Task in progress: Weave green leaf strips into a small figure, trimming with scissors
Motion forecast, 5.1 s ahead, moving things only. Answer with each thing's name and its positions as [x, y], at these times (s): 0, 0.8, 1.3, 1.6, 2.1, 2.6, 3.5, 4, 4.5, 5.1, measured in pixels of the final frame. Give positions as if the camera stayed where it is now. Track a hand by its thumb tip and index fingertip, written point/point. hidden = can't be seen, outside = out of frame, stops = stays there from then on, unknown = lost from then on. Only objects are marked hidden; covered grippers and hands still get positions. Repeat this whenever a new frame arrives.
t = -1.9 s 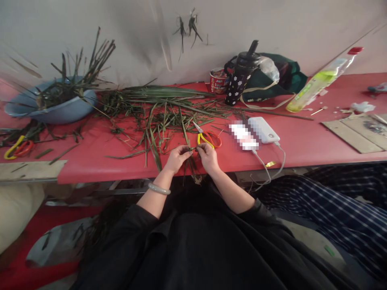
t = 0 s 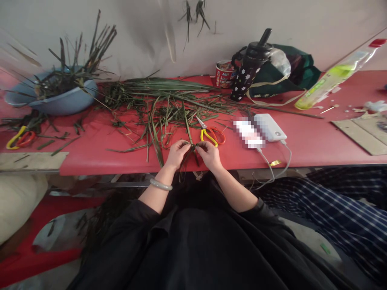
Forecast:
woven green leaf figure: [193, 148] [194, 145] [196, 146] [196, 147] [196, 147] [195, 147] [194, 146] [199, 147] [202, 139] [207, 124]
left hand: [190, 145]/[189, 146] [192, 146]/[192, 142] [195, 148]/[196, 144] [196, 149]/[195, 145] [194, 148]/[194, 143] [193, 147]/[194, 142] [194, 148]/[195, 143] [197, 149]/[198, 147] [202, 142]/[203, 140] [209, 122]/[206, 120]
right hand: [197, 147]/[197, 146] [204, 142]/[200, 140] [201, 145]/[199, 145] [200, 146]/[198, 146] [200, 146]/[198, 147] [199, 146]/[198, 146] [198, 146]/[197, 147] [202, 144]/[202, 144] [208, 136]/[205, 136] [207, 138]/[206, 140]

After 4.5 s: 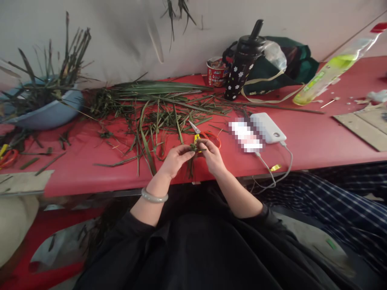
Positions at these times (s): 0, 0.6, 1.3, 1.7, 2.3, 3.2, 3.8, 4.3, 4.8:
woven green leaf figure: [194, 149] [199, 132] [195, 132] [192, 131] [190, 131] stops
left hand: [194, 153]/[194, 150] [200, 130]/[197, 128] [197, 132]/[195, 129] [195, 131]/[191, 129] [190, 129]/[188, 127] [193, 131]/[191, 126] [187, 127]/[189, 130] [189, 129]/[188, 129] [191, 131]/[190, 130]
right hand: [200, 145]/[197, 144] [199, 147]/[199, 149] [201, 146]/[200, 145] [197, 149]/[198, 147] [196, 151]/[196, 152] [194, 127]/[192, 126] [193, 130]/[192, 129] stops

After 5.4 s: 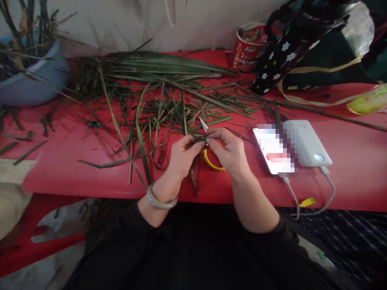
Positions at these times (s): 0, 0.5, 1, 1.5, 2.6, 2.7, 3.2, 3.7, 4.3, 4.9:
woven green leaf figure: [202, 139] [186, 136] [187, 136] [188, 137] [186, 137] [186, 137] [186, 137] [187, 135] [196, 137] [190, 135]
left hand: [205, 143]/[202, 138] [183, 130]/[183, 131] [185, 133]/[182, 136] [186, 132]/[183, 133] [186, 133]/[182, 132] [186, 133]/[182, 134] [186, 134]/[183, 136] [188, 133]/[185, 129] [199, 139]/[192, 131] [191, 135]/[189, 127]
right hand: [208, 139]/[206, 140] [195, 150]/[194, 149] [194, 156]/[193, 159] [192, 152]/[192, 149] [192, 154]/[193, 157] [192, 155]/[193, 158] [192, 159]/[192, 162] [191, 158]/[192, 160] [199, 145]/[197, 145] [213, 149]/[216, 143]

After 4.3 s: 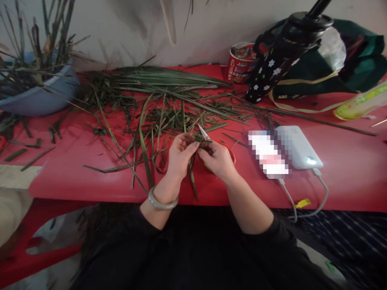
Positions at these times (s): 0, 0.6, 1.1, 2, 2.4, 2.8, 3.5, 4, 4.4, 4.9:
woven green leaf figure: [196, 142] [190, 140] [185, 137] [189, 139] [189, 139] [183, 137] [182, 137] [186, 137] [191, 140] [195, 140]
scissors with yellow and red handles: [211, 147] [212, 150] [229, 139] [222, 157] [221, 157] [217, 157] [212, 157] [215, 147] [215, 149] [214, 151]
left hand: [198, 143]/[192, 136] [191, 140]/[189, 133] [184, 140]/[185, 136] [188, 143]/[189, 137] [188, 142]/[189, 136] [185, 139]/[179, 133] [186, 138]/[177, 136] [190, 140]/[184, 135] [194, 143]/[189, 140] [196, 146]/[193, 141]
right hand: [199, 149]/[197, 149] [212, 153]/[215, 147] [224, 152]/[229, 133] [217, 171]/[215, 150] [217, 167]/[214, 150] [209, 173]/[215, 148] [207, 167]/[210, 149] [214, 155]/[219, 140] [214, 152]/[216, 142] [199, 152]/[207, 146]

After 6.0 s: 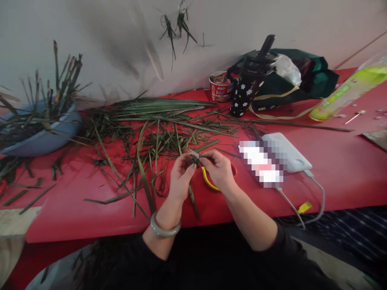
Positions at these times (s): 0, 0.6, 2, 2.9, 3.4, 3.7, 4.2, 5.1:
woven green leaf figure: [195, 161] [193, 164] [192, 161] [194, 161] [194, 161] [186, 161] [180, 160] [178, 160]
left hand: [195, 166]/[191, 156] [196, 168]/[194, 160] [194, 166]/[191, 160] [192, 164]/[194, 160] [195, 167]/[192, 161] [188, 164]/[185, 159] [178, 159]/[175, 157] [175, 159]/[173, 157]
right hand: [199, 159]/[199, 159] [197, 163]/[195, 163] [199, 161]/[197, 159] [200, 160]/[198, 157] [199, 162]/[197, 160] [202, 159]/[200, 154] [189, 172]/[187, 174] [187, 177]/[190, 181]

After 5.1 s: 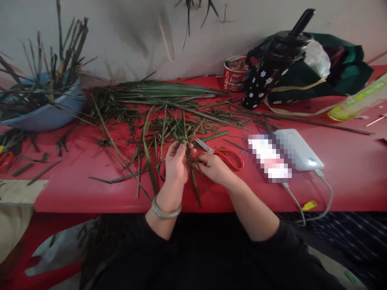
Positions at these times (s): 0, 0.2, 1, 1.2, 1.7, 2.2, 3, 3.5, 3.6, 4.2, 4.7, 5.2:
woven green leaf figure: [186, 147] [186, 147] [187, 147] [188, 146] [191, 147] [191, 147] [187, 147] [188, 147] [188, 147] [188, 146] [202, 149] [203, 150]
left hand: [184, 144]/[182, 143] [186, 145]/[184, 144] [184, 144]/[183, 143] [187, 145]/[186, 144] [190, 147]/[190, 146] [192, 148]/[190, 145] [187, 145]/[187, 144] [187, 146]/[187, 140] [188, 146]/[187, 142] [188, 146]/[188, 144] [201, 153]/[199, 147] [204, 155]/[203, 149]
right hand: [194, 164]/[196, 169] [193, 169]/[195, 172] [194, 162]/[193, 165] [195, 160]/[195, 167] [197, 159]/[194, 162] [195, 162]/[195, 162] [192, 172]/[193, 173] [194, 171]/[193, 171] [194, 172]/[192, 173] [196, 172]/[193, 172] [215, 146]/[208, 142] [208, 149]/[205, 149]

